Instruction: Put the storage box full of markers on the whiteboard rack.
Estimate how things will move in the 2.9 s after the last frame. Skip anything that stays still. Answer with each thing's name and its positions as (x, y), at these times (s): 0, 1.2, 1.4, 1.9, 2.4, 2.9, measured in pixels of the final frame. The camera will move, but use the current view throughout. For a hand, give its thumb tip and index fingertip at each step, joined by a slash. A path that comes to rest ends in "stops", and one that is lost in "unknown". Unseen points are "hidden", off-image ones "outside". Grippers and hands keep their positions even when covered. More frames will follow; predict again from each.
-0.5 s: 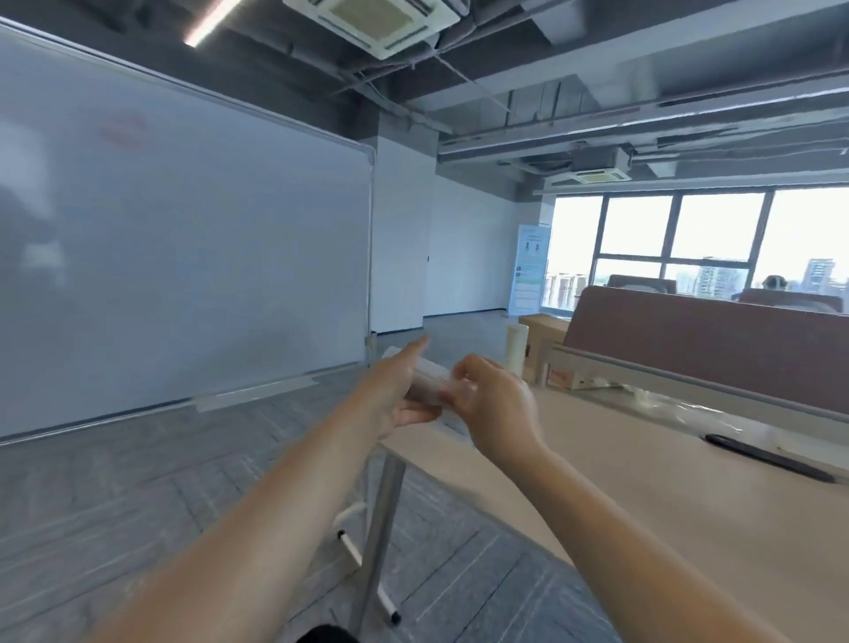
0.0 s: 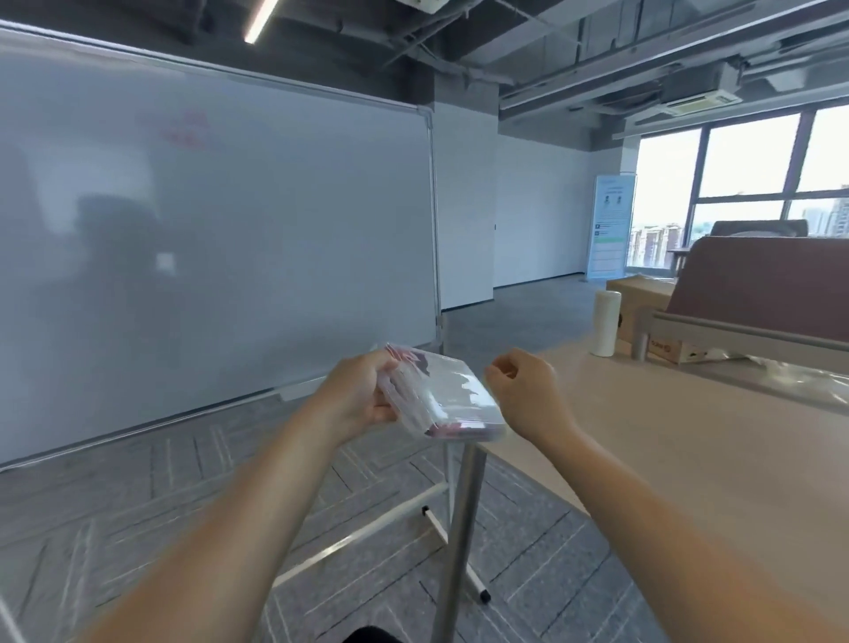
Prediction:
clear plastic box of colored markers: (439, 394) (330, 342) (328, 342) (329, 351) stops
left hand: (392, 367)/(413, 365) (307, 352)/(282, 355) (305, 354)/(283, 362) (307, 363)/(289, 373) stops
right hand: (489, 367)/(489, 377) (363, 328)/(375, 329) (362, 327)/(372, 325) (361, 337)/(369, 337) (362, 340)/(370, 343) (363, 343)/(373, 345)

